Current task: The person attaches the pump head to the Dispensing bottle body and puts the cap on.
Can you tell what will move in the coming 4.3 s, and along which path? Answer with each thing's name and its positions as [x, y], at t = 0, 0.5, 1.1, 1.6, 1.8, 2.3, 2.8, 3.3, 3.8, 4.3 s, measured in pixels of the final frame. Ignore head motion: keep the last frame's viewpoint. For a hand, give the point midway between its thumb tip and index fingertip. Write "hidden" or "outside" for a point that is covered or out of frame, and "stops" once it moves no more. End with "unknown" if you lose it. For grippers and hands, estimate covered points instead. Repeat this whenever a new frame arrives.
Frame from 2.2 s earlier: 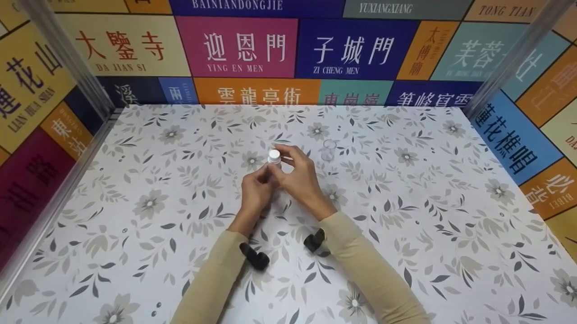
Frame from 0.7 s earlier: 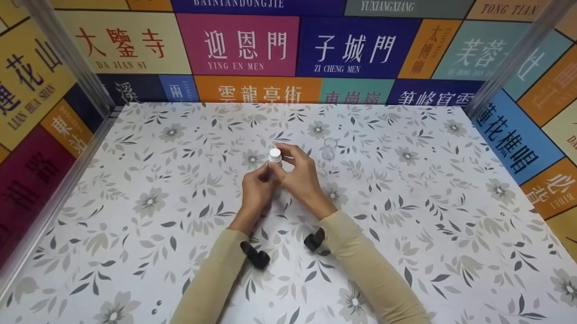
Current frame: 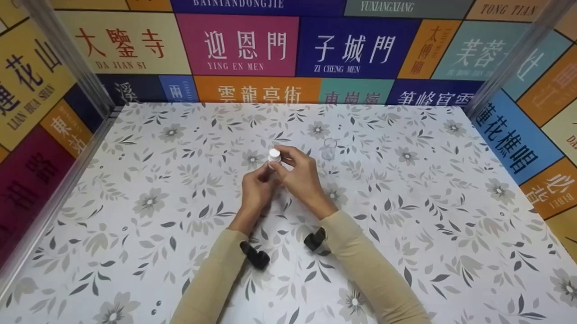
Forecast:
right hand: [278, 151] [278, 152] [278, 152] [281, 149] [287, 145] [311, 138] [327, 134] [332, 134] stops

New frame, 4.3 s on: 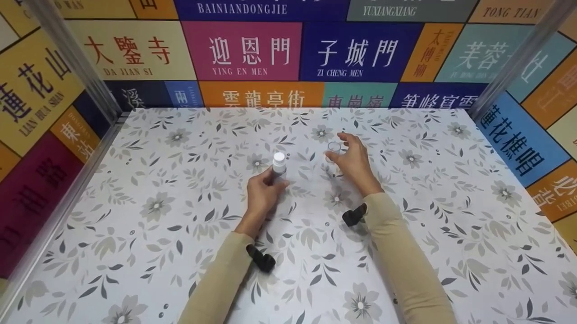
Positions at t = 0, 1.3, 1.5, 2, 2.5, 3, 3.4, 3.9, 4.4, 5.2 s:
clear plastic cap: [334, 150] [333, 150] [333, 150] [333, 150] [331, 150] [329, 146] [327, 142] [323, 134] [322, 130] [313, 128]
right hand: [338, 140] [339, 145] [338, 146] [337, 149] [337, 148] [335, 143] [333, 138] [330, 134] [330, 129] [321, 126]

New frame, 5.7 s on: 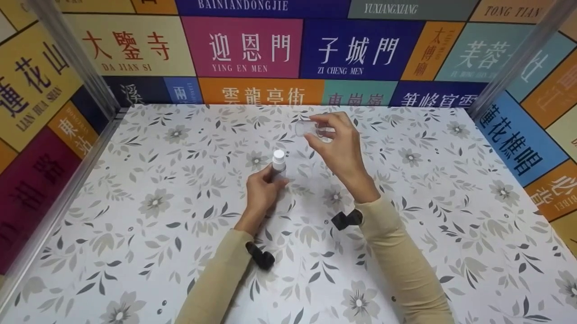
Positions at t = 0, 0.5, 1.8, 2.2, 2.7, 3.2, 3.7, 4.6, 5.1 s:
clear plastic cap: [307, 128] [299, 130] [281, 133] [279, 136] [278, 141] [278, 146] [278, 148] [278, 153] [278, 154]
right hand: [313, 123] [311, 124] [283, 128] [280, 131] [280, 135] [280, 140] [280, 144] [280, 150] [280, 152]

